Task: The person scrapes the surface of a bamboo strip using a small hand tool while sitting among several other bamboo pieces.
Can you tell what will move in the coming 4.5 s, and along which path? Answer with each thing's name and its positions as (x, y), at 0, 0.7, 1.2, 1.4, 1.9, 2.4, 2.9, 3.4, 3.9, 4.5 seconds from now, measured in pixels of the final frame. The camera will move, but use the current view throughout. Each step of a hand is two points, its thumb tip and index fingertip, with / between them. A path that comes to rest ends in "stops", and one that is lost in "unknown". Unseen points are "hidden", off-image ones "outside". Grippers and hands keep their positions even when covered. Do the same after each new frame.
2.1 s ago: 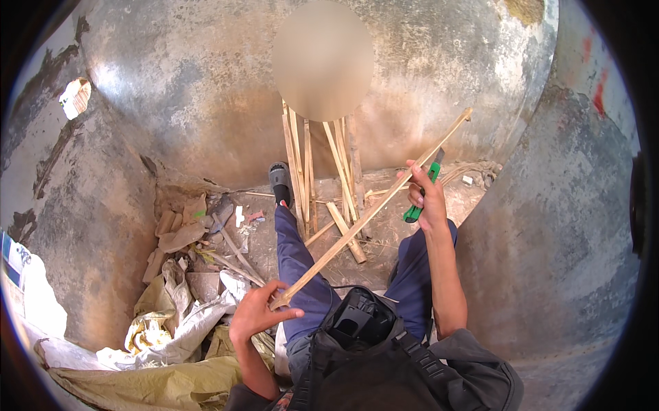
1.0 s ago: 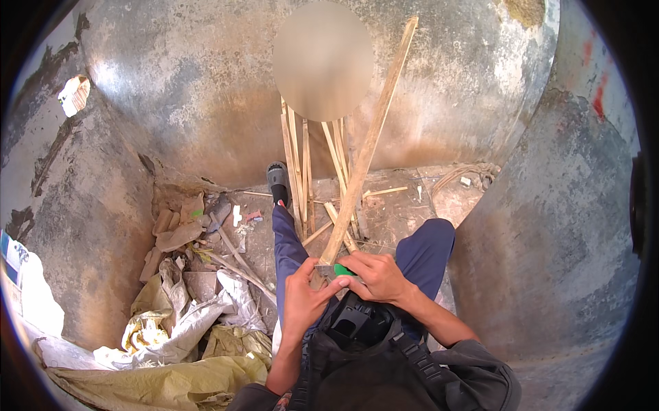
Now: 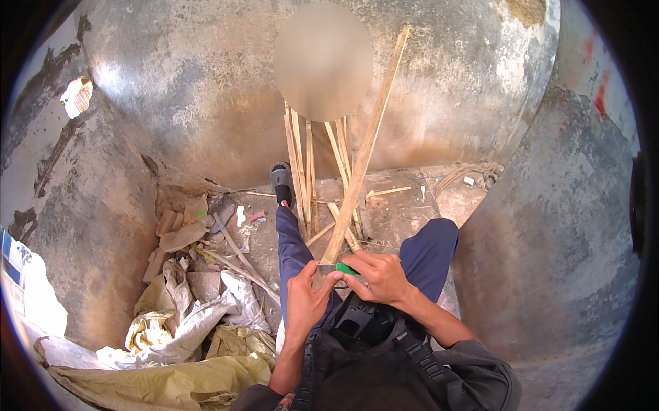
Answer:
long bamboo strip: (364, 154) (361, 159) (369, 181) (373, 182) (371, 173) (372, 189) (361, 200) (361, 200) (367, 206) (388, 175)
green utility knife: (346, 269) (344, 266) (384, 226) (383, 228) (372, 234) (391, 214) (395, 190) (389, 200) (392, 212) (386, 226)
left hand: (336, 272)/(329, 268) (332, 269)/(316, 284) (333, 283)/(326, 286) (329, 281)/(323, 283) (318, 282)/(317, 281) (319, 290)/(314, 291) (309, 292)/(305, 294) (306, 294)/(303, 294) (311, 298)/(303, 294) (342, 265)/(337, 250)
right hand: (344, 277)/(344, 263) (342, 275)/(342, 260) (377, 231)/(381, 220) (377, 234)/(381, 223) (365, 240)/(366, 224) (385, 217)/(387, 204) (390, 191)/(392, 182) (375, 197)/(371, 194) (375, 202)/(373, 195) (363, 221)/(363, 207)

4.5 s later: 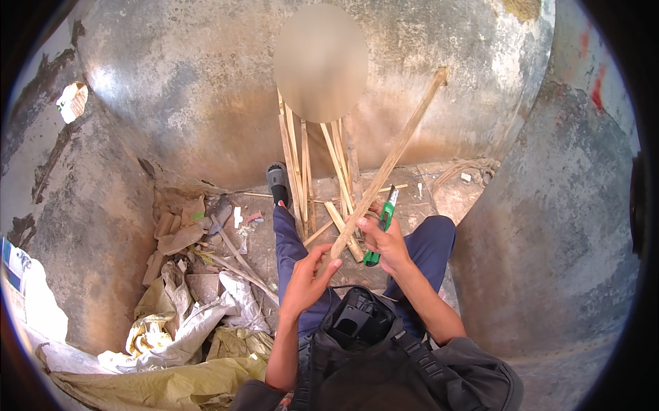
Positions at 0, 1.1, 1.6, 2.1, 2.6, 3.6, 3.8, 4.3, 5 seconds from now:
long bamboo strip: (384, 173) (365, 184) (359, 192) (366, 213) (360, 216) (350, 235) (349, 236) (341, 243) (353, 234)
green utility knife: (383, 224) (354, 249) (352, 247) (392, 206) (388, 205) (407, 158) (406, 161) (403, 167) (406, 174)
left hand: (340, 264)/(334, 249) (336, 259)/(329, 253) (336, 261)/(328, 255) (334, 281)/(331, 276) (330, 284)/(327, 281) (327, 289)/(323, 286) (326, 291)/(322, 288) (323, 290)/(315, 284) (329, 288)/(329, 286)
right hand: (359, 220)/(359, 206) (349, 257)/(352, 243) (349, 255)/(352, 243) (386, 210)/(390, 200) (384, 206)/(387, 196) (400, 157)/(402, 153) (401, 158)/(403, 151) (399, 165)/(396, 155) (407, 159)/(402, 152)

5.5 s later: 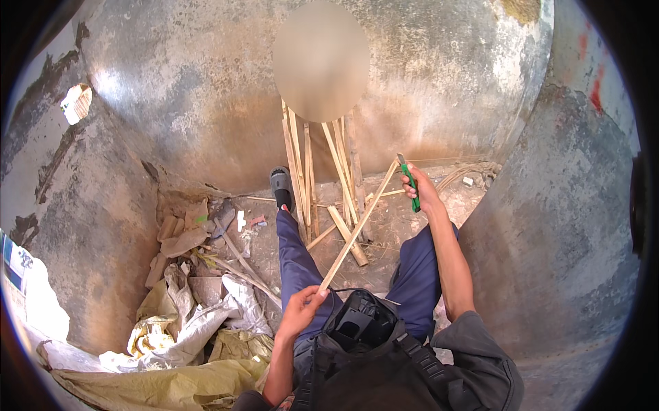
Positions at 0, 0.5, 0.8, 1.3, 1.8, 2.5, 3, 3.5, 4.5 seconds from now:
long bamboo strip: (349, 239) (343, 240) (343, 239) (311, 237) (338, 216) (359, 191) (360, 197) (364, 210) (363, 201)
green utility knife: (410, 183) (410, 183) (412, 181) (412, 187) (395, 181) (349, 259) (353, 256) (367, 245) (360, 248)
left hand: (325, 293)/(330, 291) (314, 292)/(315, 289) (314, 291)/(312, 287) (291, 292)/(293, 291) (309, 285)/(322, 288) (322, 275)/(340, 279) (324, 280)/(340, 284) (329, 285)/(343, 290) (327, 281)/(339, 284)
right hand: (408, 165)/(400, 161) (410, 165)/(405, 169) (412, 164)/(408, 169) (404, 175)/(402, 179) (395, 184)/(389, 184) (345, 267)/(349, 253) (348, 262)/(352, 251) (362, 251)/(367, 241) (358, 250)/(362, 240)

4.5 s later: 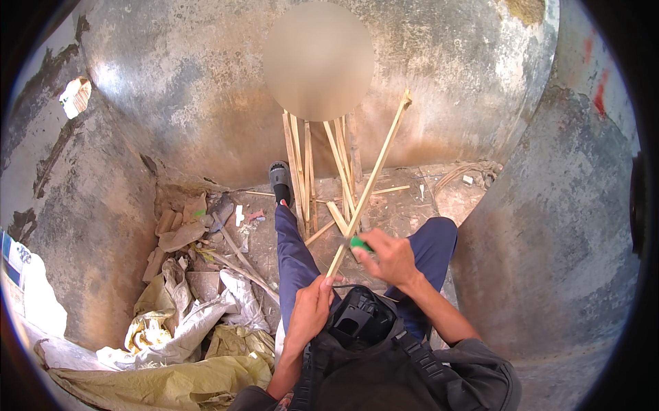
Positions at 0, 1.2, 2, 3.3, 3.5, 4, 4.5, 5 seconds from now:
long bamboo strip: (364, 197) (365, 195) (362, 199) (359, 218) (360, 229) (360, 235) (351, 233) (359, 241)
green utility knife: (360, 245) (355, 250) (356, 245) (388, 198) (405, 183) (419, 165) (418, 174) (423, 164)
left hand: (326, 278)/(338, 281) (331, 273)/(337, 273) (327, 276)/(333, 275) (323, 288)/(330, 290) (323, 294)/(331, 296) (323, 297)/(330, 300) (318, 291)/(329, 296) (324, 298)/(332, 300)
right hand: (359, 246)/(363, 237) (348, 257)/(354, 247) (350, 252)/(355, 241) (382, 198)/(386, 193) (397, 182)/(400, 178) (412, 162)/(411, 164) (405, 171)/(408, 168) (407, 165)/(410, 153)

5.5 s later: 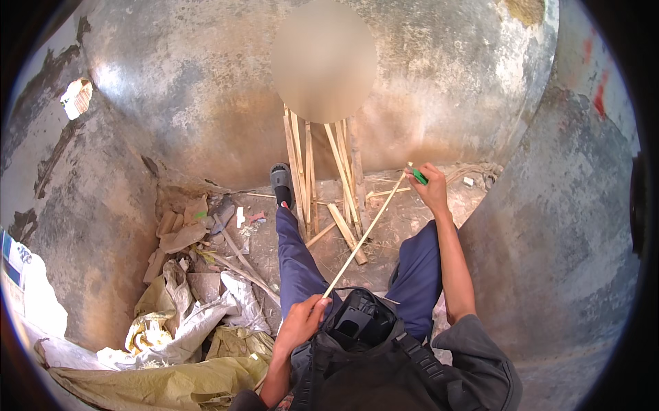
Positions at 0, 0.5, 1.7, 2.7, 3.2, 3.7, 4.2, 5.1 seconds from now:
long bamboo strip: (356, 249) (353, 256) (350, 259) (362, 250) (361, 250) (363, 248) (357, 242) (373, 204)
green utility knife: (419, 177) (415, 181) (408, 186) (418, 177) (419, 174) (427, 173) (427, 176) (360, 258)
left hand: (324, 302)/(328, 303) (323, 302)/(327, 304) (321, 304)/(324, 305) (330, 300)/(328, 297) (332, 299)/(330, 297) (330, 298)/(330, 296) (326, 294)/(331, 296) (331, 275)/(345, 280)
right hand: (408, 176)/(412, 171) (407, 187)/(405, 176) (403, 187)/(405, 179) (410, 178)/(414, 175) (413, 176)/(417, 172) (414, 172)/(417, 170) (418, 171)/(422, 167) (355, 264)/(359, 252)

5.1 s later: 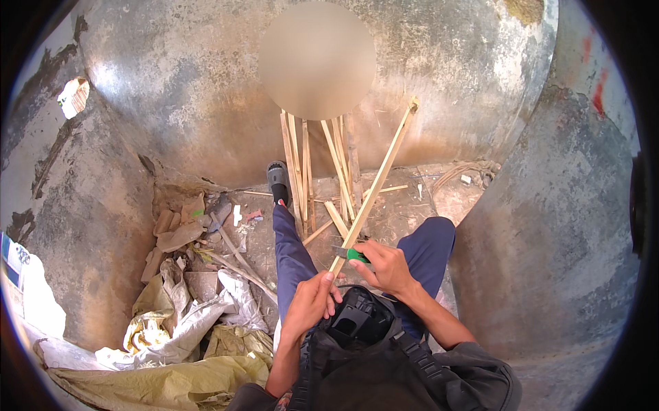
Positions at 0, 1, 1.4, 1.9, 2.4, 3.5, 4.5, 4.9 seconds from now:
long bamboo strip: (370, 201) (365, 210) (364, 215) (357, 219) (354, 220) (349, 234) (349, 245) (349, 245)
green utility knife: (356, 256) (362, 249) (372, 237) (377, 222) (378, 214) (398, 179) (411, 176) (406, 175)
left hand: (327, 273)/(341, 278) (327, 279)/(338, 285) (326, 283)/(336, 288) (319, 285)/(329, 290) (317, 285)/(326, 291) (315, 293)/(323, 300) (317, 299)/(323, 298) (319, 299)/(322, 297)
right hand: (352, 262)/(356, 251) (357, 255)/(362, 245) (366, 243)/(372, 233) (372, 226)/(375, 217) (373, 218)/(376, 210) (394, 179)/(396, 176) (407, 173)/(412, 161) (405, 177)/(401, 161)

